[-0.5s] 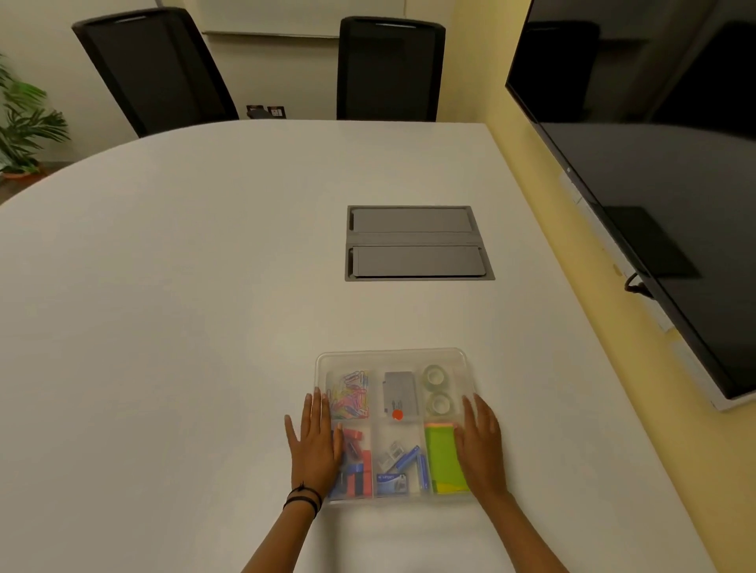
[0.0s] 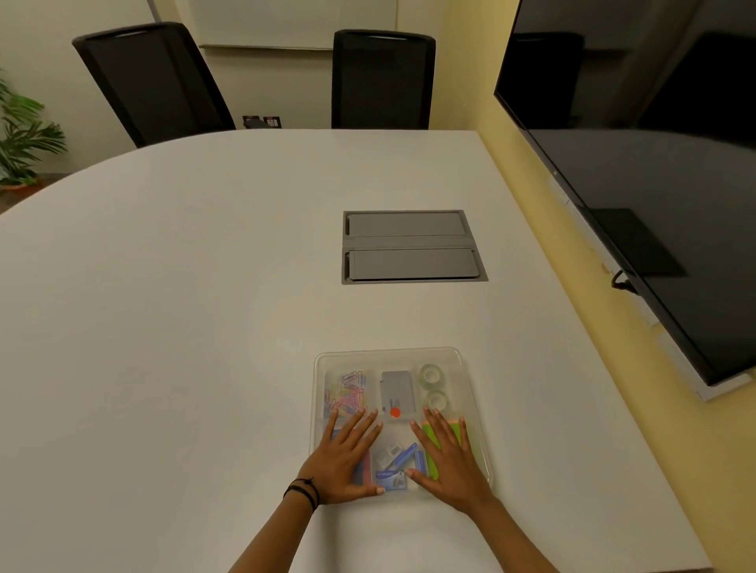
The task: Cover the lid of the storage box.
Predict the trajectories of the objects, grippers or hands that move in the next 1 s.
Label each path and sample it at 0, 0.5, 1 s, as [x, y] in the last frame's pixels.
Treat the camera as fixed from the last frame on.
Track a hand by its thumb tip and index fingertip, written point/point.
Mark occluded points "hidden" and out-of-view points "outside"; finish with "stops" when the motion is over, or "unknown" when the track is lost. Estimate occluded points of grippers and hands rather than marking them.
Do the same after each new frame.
right hand: [405, 468]/[413, 418] [415, 458]/[419, 418] [450, 446]/[445, 424]

